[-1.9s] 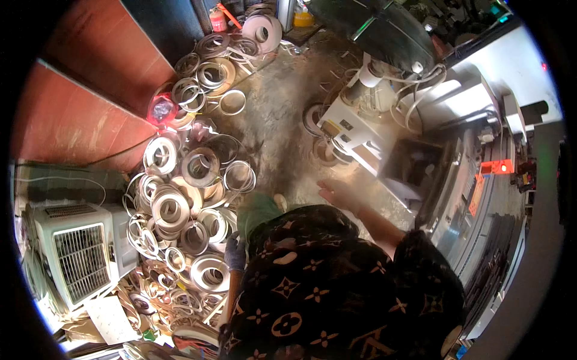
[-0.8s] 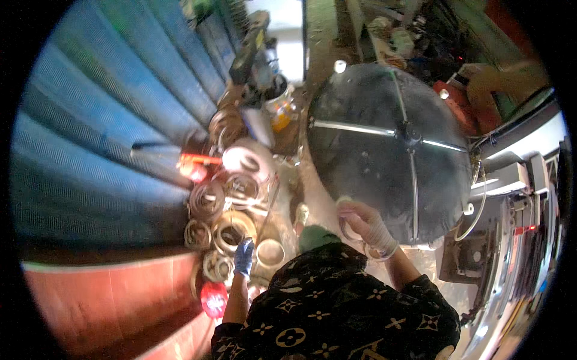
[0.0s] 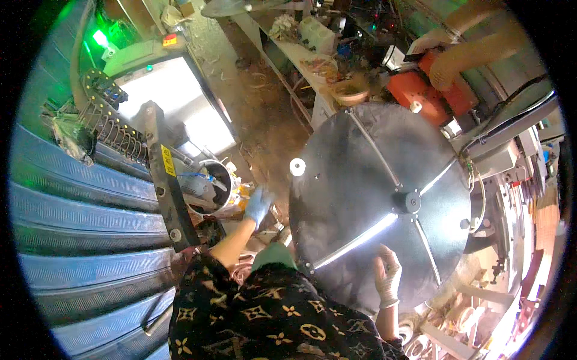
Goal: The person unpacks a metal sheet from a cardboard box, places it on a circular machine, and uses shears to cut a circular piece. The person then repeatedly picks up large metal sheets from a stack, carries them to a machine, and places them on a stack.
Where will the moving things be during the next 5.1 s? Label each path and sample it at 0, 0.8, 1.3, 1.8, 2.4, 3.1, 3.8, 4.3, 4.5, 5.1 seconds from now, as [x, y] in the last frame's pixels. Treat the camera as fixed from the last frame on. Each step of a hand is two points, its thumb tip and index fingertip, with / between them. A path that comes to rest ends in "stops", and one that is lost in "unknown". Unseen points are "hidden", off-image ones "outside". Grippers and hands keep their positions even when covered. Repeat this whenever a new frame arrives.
red and yellow handled scissors: hidden hidden [328, 86] [336, 84] [366, 120] outside outside outside outside [419, 346]
left hand: [271, 196]/[267, 190] [312, 95]/[307, 87] [326, 88]/[321, 87] [335, 81]/[335, 84] [336, 99]/[342, 99] [375, 332]/[380, 333] [428, 300]/[428, 302] [447, 273]/[450, 270] [453, 276]/[451, 276] [444, 300]/[443, 299]
right hand: [376, 261]/[380, 249] [366, 201]/[374, 193] [356, 176]/[365, 169] [352, 181]/[361, 177] [371, 144]/[380, 153] outside outside outside outside [433, 344]/[430, 345]

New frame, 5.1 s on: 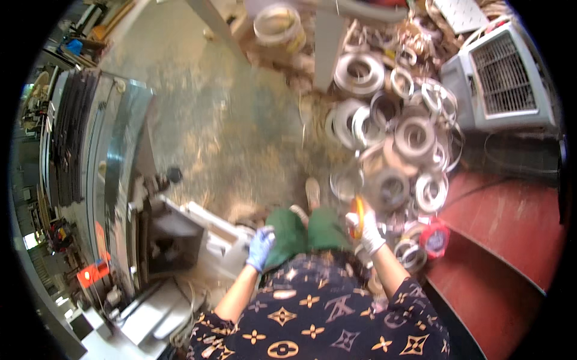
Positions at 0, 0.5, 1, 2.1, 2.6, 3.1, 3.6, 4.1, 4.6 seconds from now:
red and yellow handled scissors: [359, 214] hidden hidden hidden outside outside hidden hidden hidden
black utility knife: hidden hidden hidden hidden [288, 149] [223, 46] outside outside hidden
left hand: [272, 236]/[271, 230] [254, 197]/[253, 196] [268, 208]/[267, 201] [270, 199]/[269, 192] [289, 144]/[292, 147] outside [150, 17]/[149, 15] [165, 17]/[168, 17] [177, 15]/[180, 15]
right hand: [349, 210]/[353, 196] outside [326, 184]/[328, 183] [308, 183]/[310, 184] [288, 152]/[290, 154] [278, 3]/[271, 6] outside outside outside

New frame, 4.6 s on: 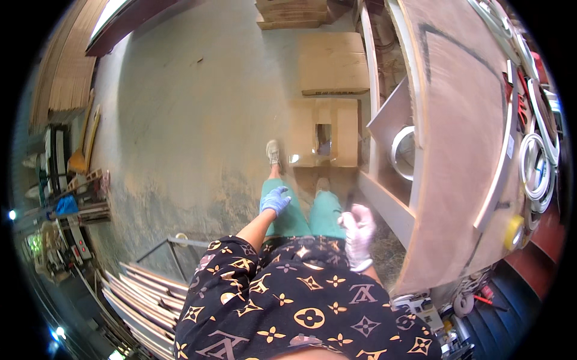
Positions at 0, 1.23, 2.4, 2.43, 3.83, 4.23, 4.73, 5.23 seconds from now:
black utility knife: hidden [325, 111] [321, 147] [323, 149] [317, 168] [315, 172] [318, 168] [310, 160]
cardboard box with a torn top: [325, 133] [320, 128] [321, 126] [322, 127] [324, 137] [324, 136] [321, 136] [313, 133]
left hand: [290, 198]/[285, 189] [318, 140]/[318, 141] [300, 144]/[301, 144] [301, 144]/[302, 144] [312, 149]/[314, 148] [310, 151]/[310, 150] [273, 155]/[274, 152] [293, 137]/[286, 136]
right hand: [346, 213]/[351, 209] [327, 115]/[326, 109] [324, 150]/[325, 149] [327, 150]/[328, 150] [318, 175]/[319, 172] [315, 180]/[317, 175] [318, 174]/[320, 173] [313, 163]/[313, 166]

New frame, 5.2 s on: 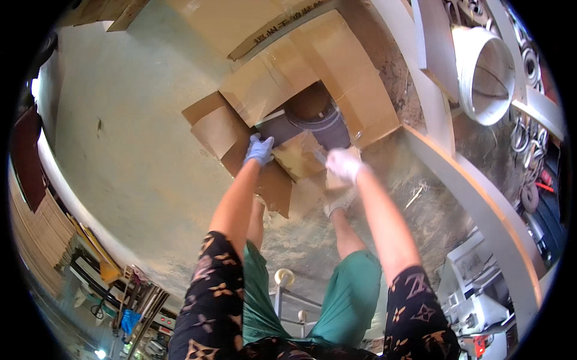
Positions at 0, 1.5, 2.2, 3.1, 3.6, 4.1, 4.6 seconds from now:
cardboard box with a torn top: [298, 110] [301, 119] [321, 127] [323, 132] [330, 135] [323, 137] [319, 131]
gray roll of edge banding: [308, 112] [309, 140] [324, 147] [320, 147] [317, 155] [326, 152] [325, 154]
left hand: [269, 136]/[259, 137] [294, 169]/[290, 171] [249, 163]/[242, 160] [248, 157]/[244, 157] [255, 159]/[249, 159] [251, 150]/[233, 133] [274, 113]/[274, 104]
right hand: [330, 161]/[331, 162] [315, 132]/[321, 124] [323, 139]/[323, 140] [319, 145]/[326, 140] [321, 154]/[323, 154] [319, 155]/[322, 158] [321, 161]/[324, 158]

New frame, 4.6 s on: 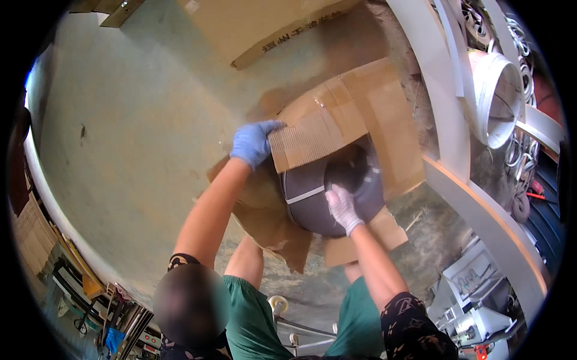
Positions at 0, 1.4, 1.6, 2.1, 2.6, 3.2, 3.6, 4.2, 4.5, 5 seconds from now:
black utility knife: hidden [382, 353] outside hidden hidden hidden hidden hidden hidden hidden
cardboard box with a torn top: [325, 155] [354, 155] [354, 155] [354, 155] [354, 155] [354, 155] [354, 155] hidden hidden hidden
gray roll of edge banding: [335, 182] [315, 241] [318, 254] [289, 246] [367, 288] [455, 283] [477, 262] [510, 224] [520, 212] [527, 214]
gray roll of edge banding: hidden [316, 332] outside outside outside hidden hidden hidden hidden hidden
left hand: [278, 134]/[278, 123] [312, 307]/[334, 297] [337, 346]/[347, 332] outside outside unknown
right hand: [328, 188]/[329, 184] outside/[373, 359] outside unknown

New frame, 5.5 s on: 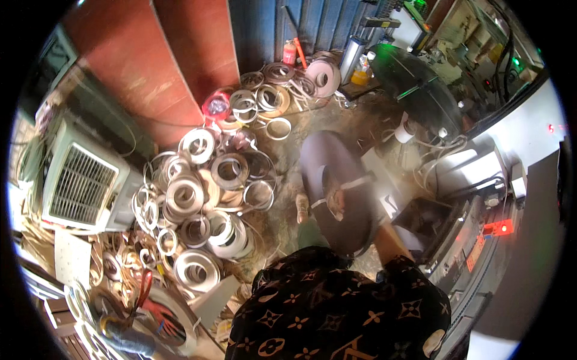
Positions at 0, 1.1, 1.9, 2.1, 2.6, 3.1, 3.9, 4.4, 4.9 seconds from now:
red and yellow handled scissors: hidden [360, 35] [414, 60] [422, 73] [410, 62] [402, 55] [396, 51] [392, 53] [402, 62]
gray roll of edge banding: [337, 193] [424, 83] stops
left hand: [115, 317]/[109, 314] [359, 44]/[362, 42] [382, 42]/[388, 45] [383, 30]/[394, 37] [395, 37]/[404, 44] [395, 40]/[401, 48] [398, 37]/[404, 45] [404, 48]/[405, 49] [402, 61]/[403, 61]
right hand: [361, 169]/[344, 175] [348, 58]/[344, 60] [409, 65]/[414, 72] [418, 75]/[420, 85] [402, 62]/[411, 69] [393, 55]/[402, 62] [387, 54]/[398, 58] [384, 55]/[395, 60] [397, 62]/[396, 70]

